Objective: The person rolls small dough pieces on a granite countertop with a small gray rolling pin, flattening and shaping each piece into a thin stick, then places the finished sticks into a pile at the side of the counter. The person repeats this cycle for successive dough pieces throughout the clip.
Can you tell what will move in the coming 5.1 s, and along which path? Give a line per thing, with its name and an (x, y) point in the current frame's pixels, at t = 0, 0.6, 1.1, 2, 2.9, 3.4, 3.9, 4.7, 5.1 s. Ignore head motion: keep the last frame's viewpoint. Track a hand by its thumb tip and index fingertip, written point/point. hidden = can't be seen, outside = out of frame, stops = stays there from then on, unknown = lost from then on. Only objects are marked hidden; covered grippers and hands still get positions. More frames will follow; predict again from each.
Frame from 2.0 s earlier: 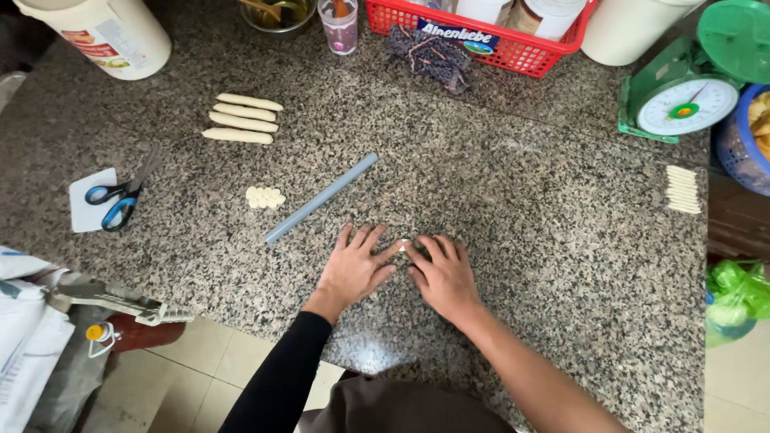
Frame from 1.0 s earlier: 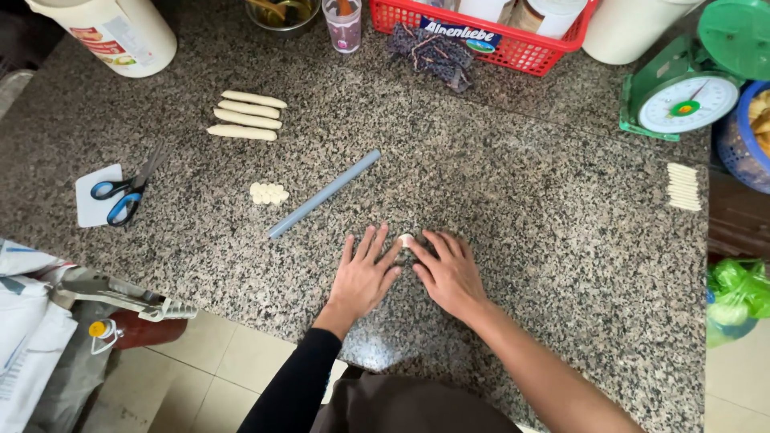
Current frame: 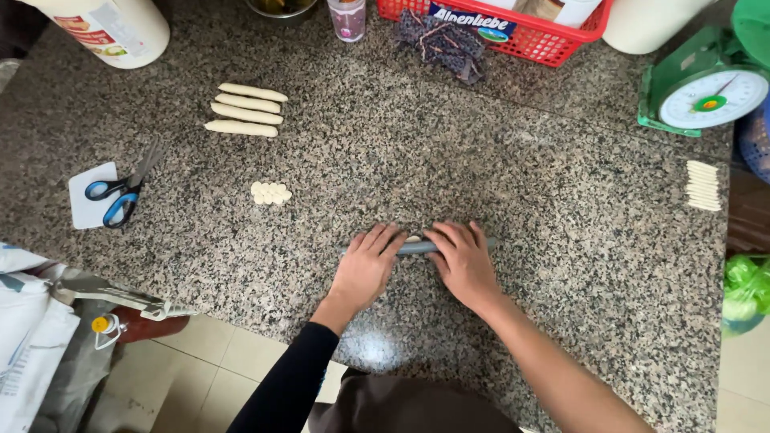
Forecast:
gray rolling pin: (417, 248) (419, 229) (420, 230) (413, 239) (363, 222) stops
left hand: (389, 261)/(401, 233) (402, 219)/(395, 188) (404, 223)/(394, 187) (393, 224)/(388, 195) (350, 249)/(353, 218) (406, 260)/(407, 232) (408, 263)/(408, 236) (407, 268)/(406, 240) (405, 271)/(405, 246)
right hand: (431, 255)/(428, 231) (428, 214)/(432, 185) (430, 206)/(440, 176) (437, 218)/(439, 195) (420, 288)/(418, 258) (421, 261)/(420, 238) (419, 267)/(417, 242) (418, 267)/(418, 244) (421, 270)/(418, 248)

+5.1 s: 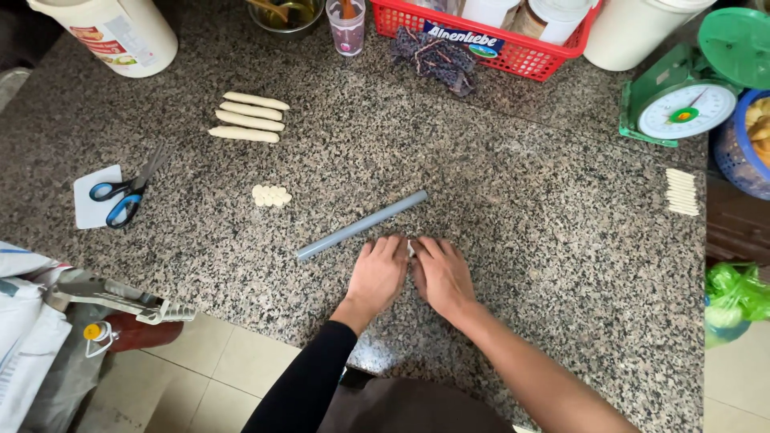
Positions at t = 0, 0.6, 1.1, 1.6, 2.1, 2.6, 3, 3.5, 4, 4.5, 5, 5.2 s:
small white dough piece: (410, 249) (411, 254) (410, 259) (410, 260) (410, 263) (411, 262) (428, 264) (439, 270) (437, 269) (440, 271) (438, 263) (440, 257)
left hand: (402, 266)/(402, 243) (407, 269)/(403, 247) (405, 273)/(401, 248) (405, 277)/(402, 251) (404, 281)/(401, 257) (400, 276)/(402, 257) (418, 271)/(417, 265) (437, 299)/(429, 267) (433, 298)/(433, 265) (433, 302)/(432, 270) (440, 290)/(437, 259) (438, 274)/(433, 245)
right hand: (417, 264)/(415, 244) (419, 268)/(417, 251) (415, 273)/(417, 256) (415, 275)/(416, 261) (416, 276)/(417, 257) (419, 273)/(417, 259) (440, 269)/(439, 258) (439, 303)/(437, 273) (441, 303)/(444, 270) (444, 306)/(453, 273) (438, 293)/(446, 263) (447, 274)/(451, 248)

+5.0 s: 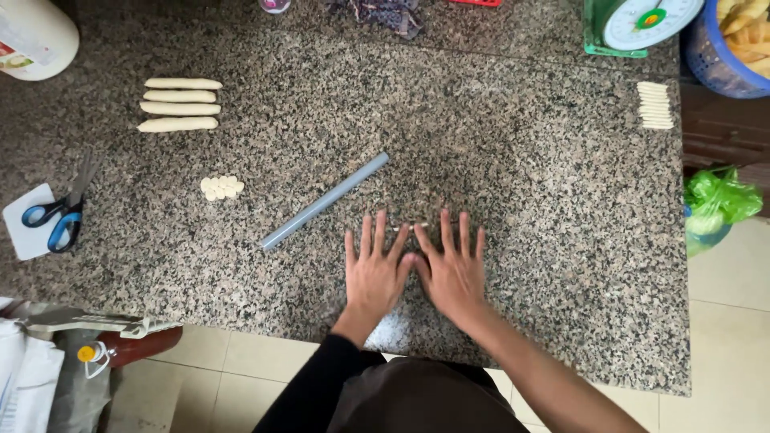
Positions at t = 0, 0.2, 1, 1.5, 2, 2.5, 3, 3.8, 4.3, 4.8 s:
left hand: (413, 256)/(405, 224) (409, 239)/(400, 209) (405, 259)/(397, 224) (418, 258)/(411, 223) (409, 253)/(399, 218) (400, 256)/(391, 223) (401, 244)/(396, 213) (390, 236)/(385, 206) (385, 237)/(382, 224) (384, 233)/(383, 225)
right hand: (412, 258)/(416, 226) (419, 238)/(419, 209) (426, 261)/(425, 227) (416, 257)/(420, 223) (423, 256)/(422, 221) (425, 260)/(423, 224) (417, 250)/(416, 216) (419, 238)/(419, 206) (428, 234)/(428, 224) (420, 230)/(421, 221)

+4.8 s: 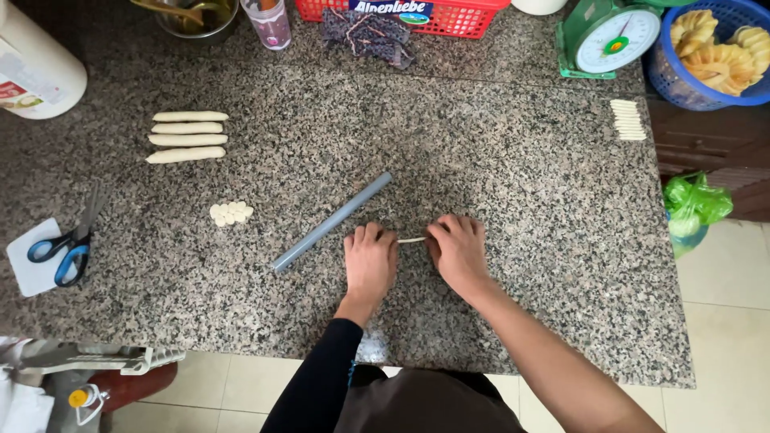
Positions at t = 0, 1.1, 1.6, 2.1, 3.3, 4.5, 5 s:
small white dough piece: (411, 241) (669, 186) (673, 131) (665, 127) (654, 145) stops
left hand: (395, 244)/(393, 237) (657, 188)/(655, 183) (662, 130)/(663, 127) (655, 125)/(654, 121) (683, 177)/(676, 146) (203, 230)/(212, 203) (199, 236)/(196, 220)
right hand: (429, 240)/(430, 231) (705, 188)/(709, 183) (704, 127)/(709, 123) (696, 122)/(701, 119) (654, 155)/(621, 157) (236, 234)/(225, 217) (233, 244)/(208, 225)

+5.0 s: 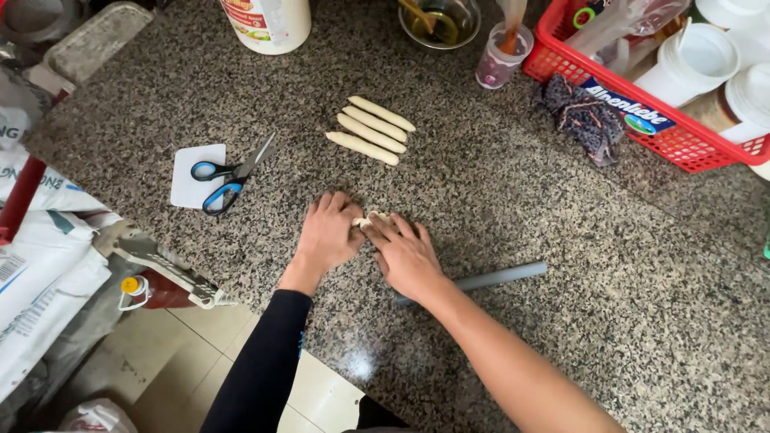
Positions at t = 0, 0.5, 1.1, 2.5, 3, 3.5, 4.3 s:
gray rolling pin: (472, 284) (472, 284) (471, 284) (589, 296) (580, 295) (532, 308) (542, 279)
small white dough piece: (359, 223) (359, 223) (364, 235) hidden (509, 299) (503, 289) (503, 289)
left hand: (354, 231)/(358, 215) (349, 229)/(356, 220) (363, 248)/(371, 231) (511, 326)/(518, 301) (512, 327)/(517, 298) (500, 308)/(503, 276) (511, 253)/(510, 221)
right hand: (380, 255)/(366, 225) (379, 255)/(367, 226) (447, 268)/(438, 245) (522, 328)/(525, 306) (575, 311)/(589, 300) (534, 316)/(540, 289) (536, 257)/(552, 227)

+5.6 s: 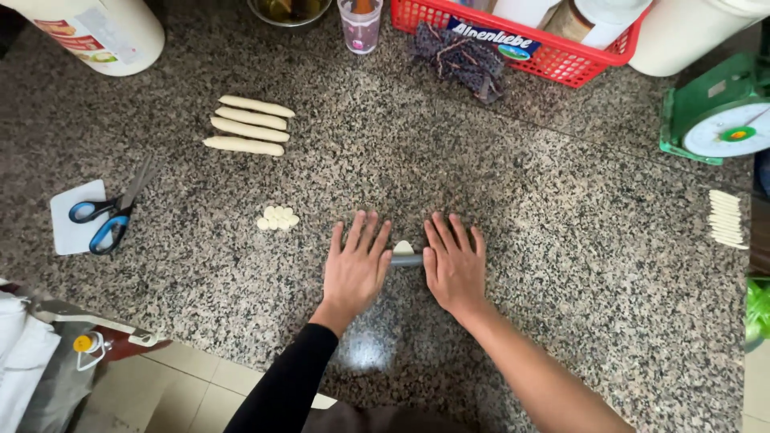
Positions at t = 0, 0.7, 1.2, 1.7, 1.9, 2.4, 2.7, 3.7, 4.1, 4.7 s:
gray rolling pin: (405, 260) (351, 252) (336, 257) stops
small white dough piece: (403, 250) (404, 263) stops
left hand: (388, 251)/(384, 220) (338, 263)/(343, 231) (379, 289)/(379, 263) (377, 288)/(378, 262) (377, 288)/(378, 262) (376, 288)/(378, 262) (387, 289)/(388, 259) (400, 288)/(396, 258) (399, 291)/(396, 262) (398, 298)/(394, 269)
right hand: (428, 249)/(429, 223) (413, 296)/(414, 271) (419, 273)/(423, 271) (416, 271)/(422, 269) (416, 262)/(420, 262) (404, 299)/(401, 271) (410, 293)/(408, 268) (410, 285)/(408, 262) (409, 293)/(408, 272) (408, 297)/(408, 276)

